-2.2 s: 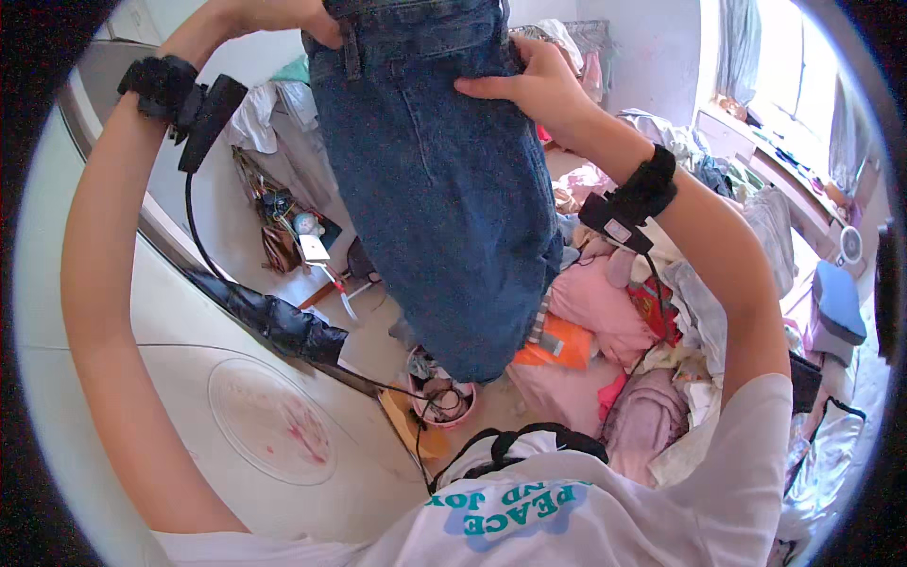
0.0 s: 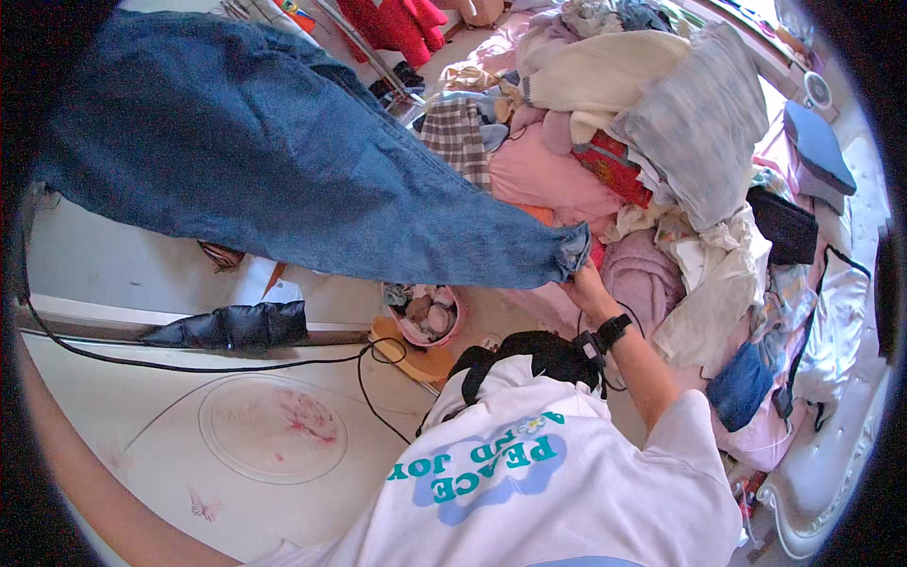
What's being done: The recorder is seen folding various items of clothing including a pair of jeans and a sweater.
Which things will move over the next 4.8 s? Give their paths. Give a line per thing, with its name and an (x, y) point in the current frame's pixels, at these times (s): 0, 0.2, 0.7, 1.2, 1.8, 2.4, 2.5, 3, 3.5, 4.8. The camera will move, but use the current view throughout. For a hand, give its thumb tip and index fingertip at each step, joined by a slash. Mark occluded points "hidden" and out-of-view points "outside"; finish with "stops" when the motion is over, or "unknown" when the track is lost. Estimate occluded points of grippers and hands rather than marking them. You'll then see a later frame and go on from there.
blue denim jeans: (291, 170) (295, 165) (290, 165) (350, 208) (602, 310) (612, 303) (615, 281) (595, 266) (557, 268) (556, 272)
right hand: (564, 250)/(560, 242) (567, 253)/(552, 254) (546, 259)/(538, 261) (623, 252)/(611, 253) (832, 331)/(818, 327) (802, 329)/(790, 335) (810, 316)/(797, 325) (720, 277)/(731, 278) (627, 304)/(632, 280) (599, 317)/(602, 306)

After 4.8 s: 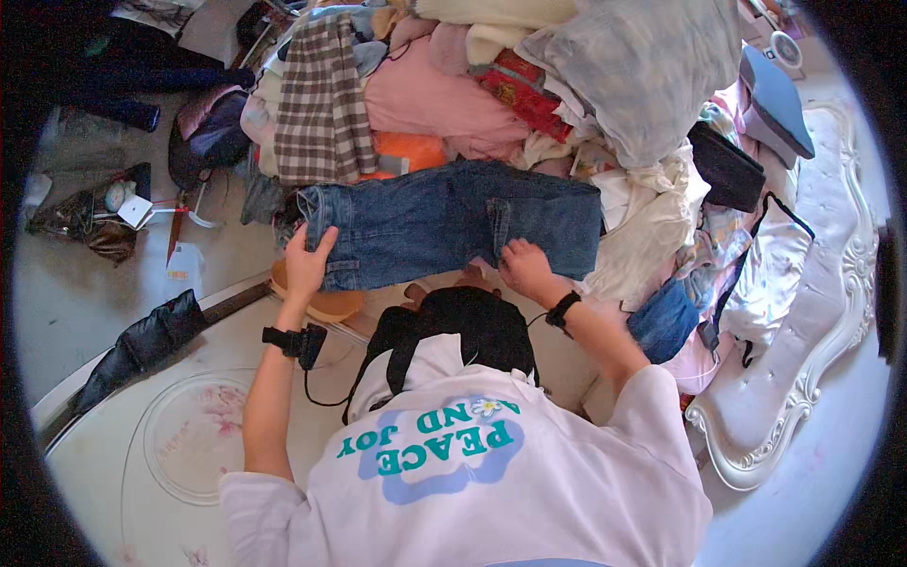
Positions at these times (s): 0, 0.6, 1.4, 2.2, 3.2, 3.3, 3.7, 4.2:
blue denim jeans: (446, 220) (448, 220) (508, 238) (512, 230) (523, 227) (526, 232) (548, 225) (547, 231)
left hand: (331, 227)/(326, 221) (327, 227)/(322, 220) (428, 236)/(422, 234) (441, 232)/(425, 211) (461, 236)/(438, 205) (478, 233)/(459, 204) (555, 280)/(564, 239) (517, 234)/(518, 191)
right hand: (502, 260)/(504, 247) (578, 241)/(587, 235) (542, 249)/(563, 211) (501, 247)/(520, 206) (498, 240)/(509, 211) (523, 234)/(518, 222) (566, 243)/(578, 233) (558, 246)/(575, 240)

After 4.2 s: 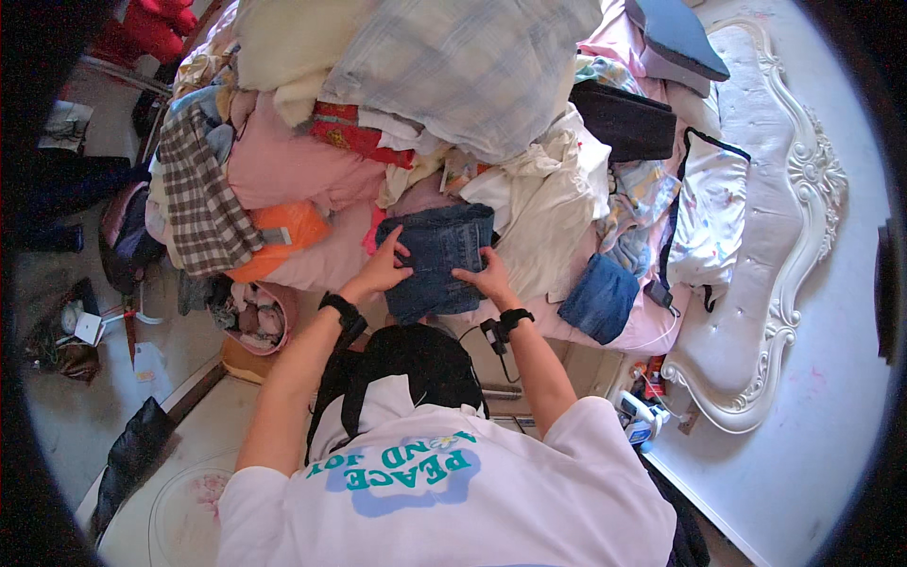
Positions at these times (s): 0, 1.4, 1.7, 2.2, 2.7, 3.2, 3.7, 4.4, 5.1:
blue denim jeans: (435, 259) (637, 101) stops
pale grey plaid garment: (461, 71) (461, 71) (461, 71) (481, 33) (503, 52) (516, 152) (501, 346) (424, 321) (452, 220)
left hand: (411, 267)/(403, 222) (269, 305)/(259, 284) (266, 324)/(254, 301) (283, 341)/(279, 320) (289, 325)/(290, 306) (324, 318)/(319, 282) (347, 339)/(292, 225) (372, 423)/(406, 400) (221, 367)/(196, 254)
right hand: (461, 264)/(480, 252) (624, 128)/(649, 128) (600, 56)/(622, 37) (456, 21)/(404, 2) (603, 87)/(606, 72) (698, 150)/(706, 135) (702, 289)/(730, 270) (481, 423)/(472, 281) (555, 299)/(571, 264)

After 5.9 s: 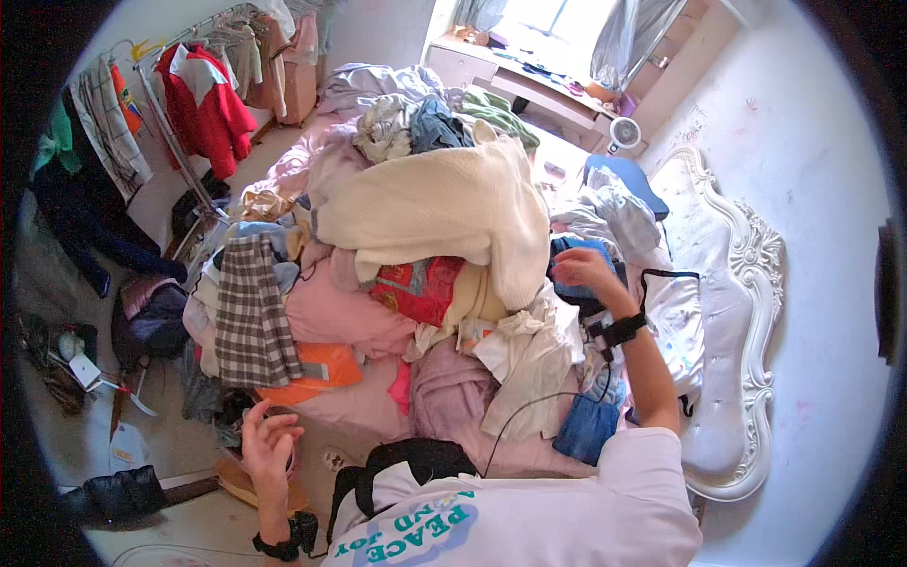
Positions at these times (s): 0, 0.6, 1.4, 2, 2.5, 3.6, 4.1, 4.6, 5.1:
cream cardigan with grey trim: (432, 203) (432, 203) (424, 275) (503, 294) (508, 320) (489, 366) (347, 509) (296, 399) (309, 322)
left hand: (287, 431)/(268, 397) (298, 440)/(294, 418) (295, 441)/(294, 427) (342, 423)/(346, 409) (315, 445)/(318, 431) (299, 388)/(304, 361) (444, 323)/(460, 294) (180, 172)/(196, 130) (151, 156)/(152, 136)
right hand: (564, 260)/(558, 257) (486, 232)/(487, 209) (491, 277)/(487, 269) (532, 418)/(525, 407) (488, 309)/(484, 315) (548, 271)/(542, 257) (473, 331)/(478, 270) (481, 317)/(472, 293) (574, 179)/(569, 164)

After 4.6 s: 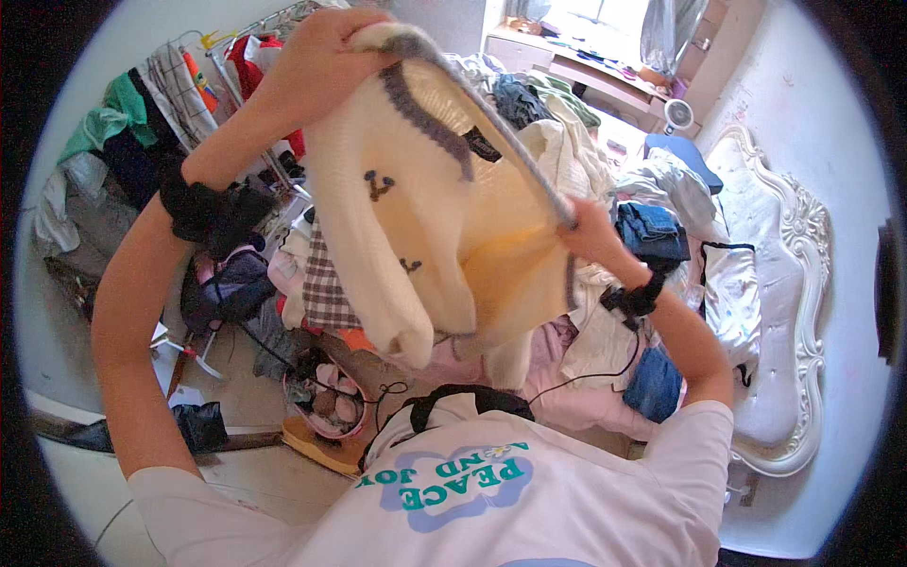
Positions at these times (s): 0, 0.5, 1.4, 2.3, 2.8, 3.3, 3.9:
cream cardigan with grey trim: (446, 220) (447, 187) (500, 203) (519, 305) (538, 296) (532, 314) (510, 319)
left hand: (388, 53)/(398, 35) (344, 52)/(328, 48) (328, 121)/(327, 118) (456, 245)/(452, 245) (517, 202)/(529, 208) (474, 331)/(484, 351) (449, 329)/(454, 319)
right hand: (567, 224)/(558, 206) (626, 112)/(622, 103) (739, 95)/(716, 87) (629, 243)/(628, 236) (473, 315)/(475, 300) (521, 315)/(509, 307) (502, 364)/(505, 337)

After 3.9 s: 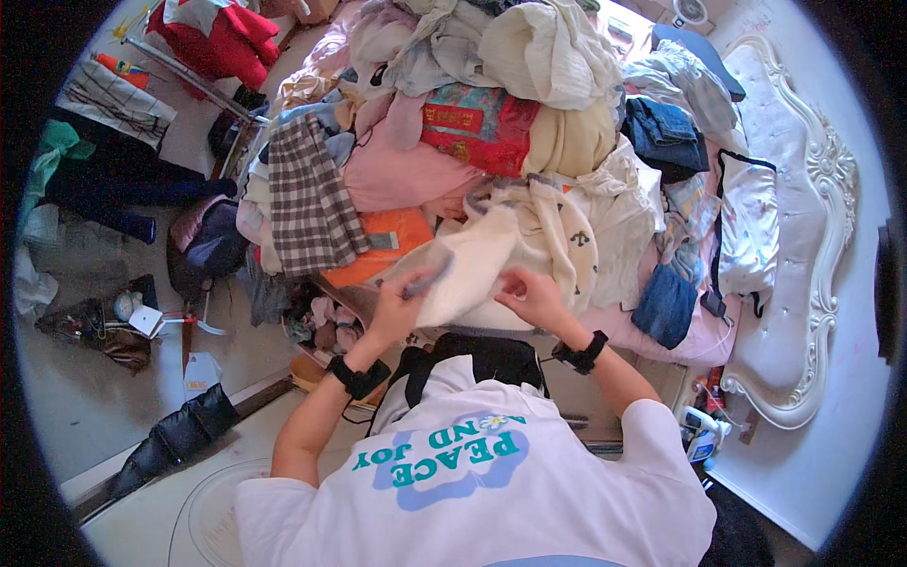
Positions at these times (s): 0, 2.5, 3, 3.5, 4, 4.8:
cream cardigan with grey trim: (503, 258) (526, 277) (439, 277) (463, 264) (460, 157) (441, 114)
left hand: (429, 281)/(434, 267) (158, 117)/(164, 97) (330, 148)/(339, 164) (424, 218)/(419, 222) (446, 274)/(434, 250) (141, 197)/(139, 176)

